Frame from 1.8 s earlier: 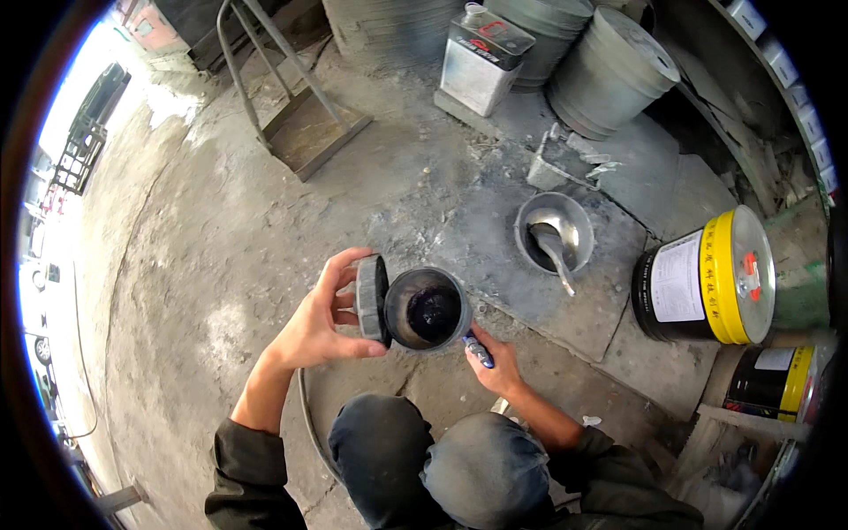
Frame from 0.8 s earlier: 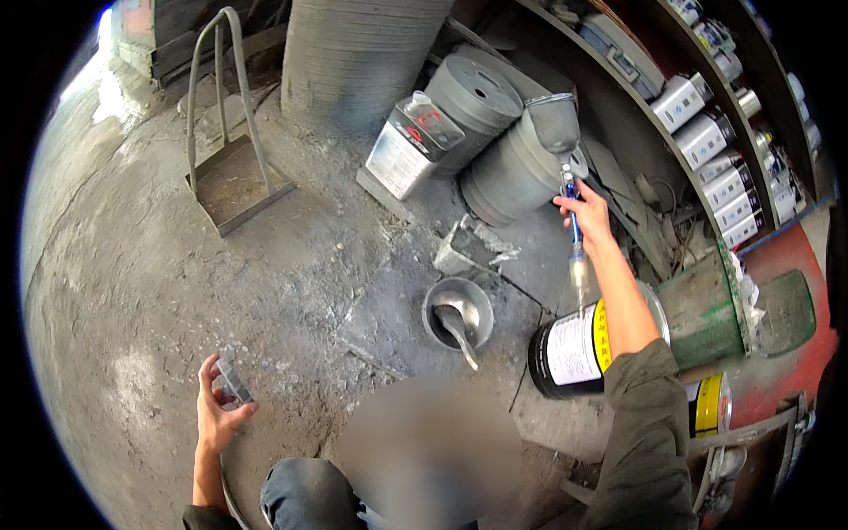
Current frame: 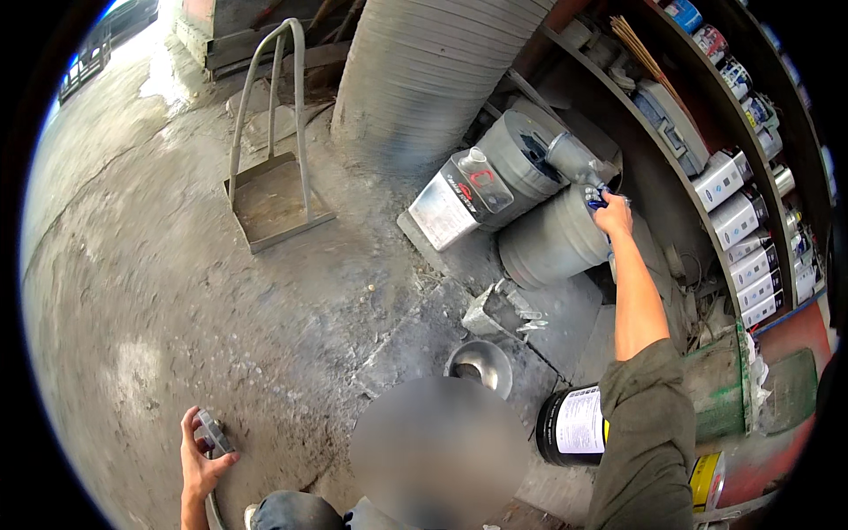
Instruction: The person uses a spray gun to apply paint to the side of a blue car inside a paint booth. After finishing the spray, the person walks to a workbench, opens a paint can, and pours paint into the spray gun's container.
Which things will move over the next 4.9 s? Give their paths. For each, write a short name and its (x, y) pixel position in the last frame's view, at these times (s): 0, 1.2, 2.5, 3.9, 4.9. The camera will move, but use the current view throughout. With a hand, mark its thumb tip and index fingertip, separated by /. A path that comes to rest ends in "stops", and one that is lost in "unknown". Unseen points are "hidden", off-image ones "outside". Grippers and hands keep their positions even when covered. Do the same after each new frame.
blue spray gun with grey cup: (594, 193) (485, 488) (334, 455) (358, 484) (348, 485)
round grey cup lid: (215, 433) (365, 385) (384, 371) stops
large black and yellow drum: (580, 424) (580, 424) (615, 423) (537, 480) (527, 477)
left hand: (236, 460)/(196, 409) (341, 380)/(347, 381) (323, 472)/(307, 471) (338, 498)/(326, 492) (330, 500)/(317, 493)
right hand: (606, 212)/(610, 192) (472, 509)/(481, 492) (660, 397)/(654, 406) (504, 485)/(496, 504) (475, 486)/(466, 504)

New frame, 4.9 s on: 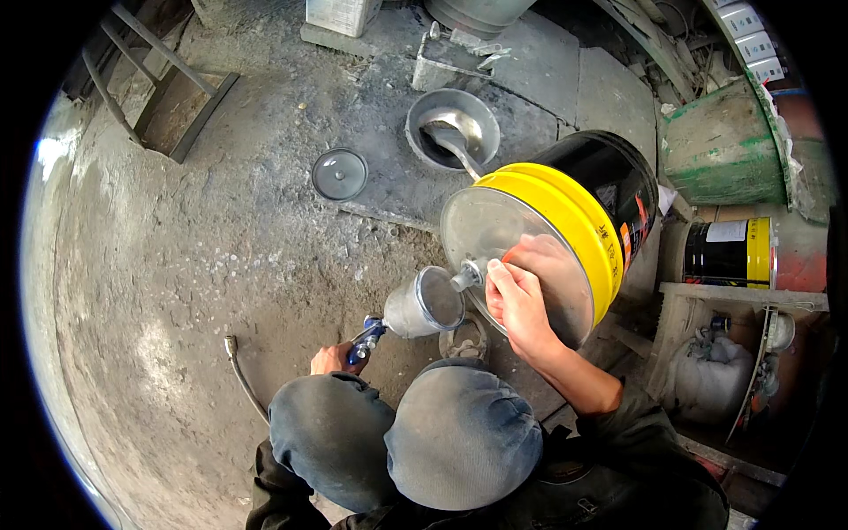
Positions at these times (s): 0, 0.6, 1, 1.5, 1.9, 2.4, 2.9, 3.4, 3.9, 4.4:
blue spray gun with grey cup: (376, 329) (376, 328) (387, 316) (376, 307) (328, 330) (294, 362) (301, 365) (319, 326) (311, 344) (309, 340)
round grey cup lid: (339, 174) (339, 174) (339, 174) (339, 174) (339, 174) (339, 174) (329, 183) (313, 282) (336, 317) (315, 315)
large black and yellow drum: (556, 232) (554, 229) (570, 224) (633, 198) (630, 160) (628, 154) stops
left hand: (365, 355)/(352, 355) (363, 356)/(354, 355) (374, 342)/(363, 338) (364, 339)/(357, 337) (328, 357)/(323, 358) (306, 369)/(304, 384) (311, 378)/(309, 391) (324, 356)/(319, 362) (327, 365)/(321, 365) (330, 354)/(325, 359)
right hand: (493, 262)/(492, 291) (491, 262)/(489, 291) (542, 237)/(544, 269) (678, 176)/(661, 188) (696, 126)/(683, 131) (455, 155)/(444, 104) (339, 216)/(333, 150) (355, 309)/(277, 246) (371, 321)/(326, 343) (354, 340)/(266, 293)

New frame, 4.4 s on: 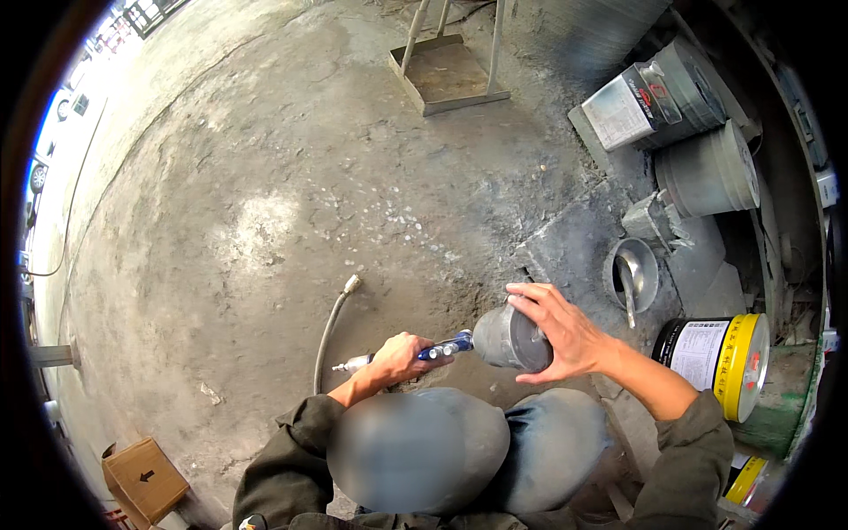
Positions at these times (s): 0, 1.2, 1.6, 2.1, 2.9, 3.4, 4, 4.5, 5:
blue spray gun with grey cup: (462, 342) (599, 248) (590, 245) (583, 235) (615, 187) (624, 185) (679, 230) (668, 222) (664, 219)
round grey cup lid: (533, 337) (654, 189) (638, 181) (649, 182) (712, 184) (740, 177) (782, 254) (779, 235) (774, 235)
air hose with metal coupler: (347, 290) (355, 282) (349, 285) (439, 315) (482, 335) (487, 347) (522, 339) (519, 338) (511, 336)
left hand: (448, 361)/(430, 360) (368, 287)/(359, 272) (345, 297)/(343, 288) (453, 323)/(451, 308) (490, 339)/(480, 329) (496, 350)/(492, 353) (529, 354)/(509, 337) (523, 355)/(513, 330) (512, 351)/(519, 328)
right hand: (524, 369)/(515, 295) (576, 264)/(583, 269) (576, 265)/(584, 271) (567, 251)/(576, 258) (598, 198)/(606, 221) (596, 209)/(602, 236) (652, 240)/(644, 238) (642, 231)/(638, 232) (636, 230)/(631, 231)

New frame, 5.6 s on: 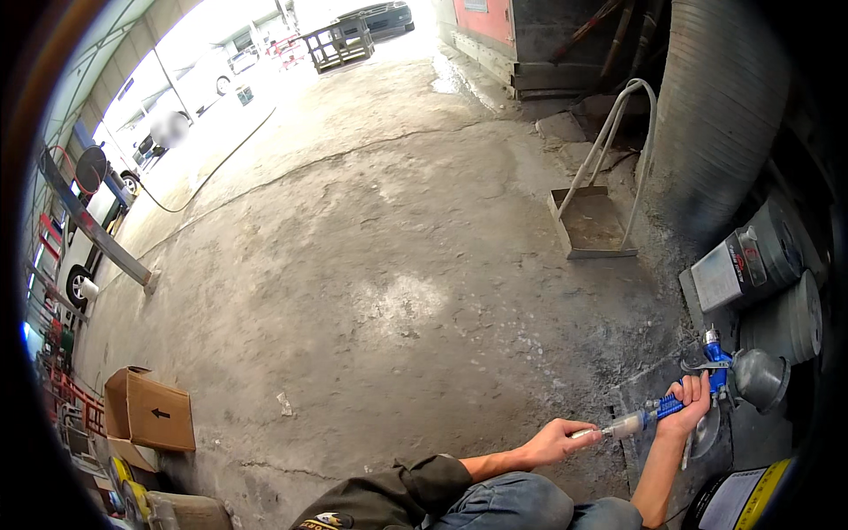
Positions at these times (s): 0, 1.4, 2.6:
blue spray gun with grey cup: (717, 371) (606, 467) (623, 511)
round grey cup lid: (776, 384) (651, 425) (683, 445)
left hand: (599, 436)/(598, 437) (635, 458)/(671, 439) (714, 444)/(686, 431)
right hand: (709, 372)/(699, 397) (602, 488)/(609, 461) (609, 523)/(624, 515)

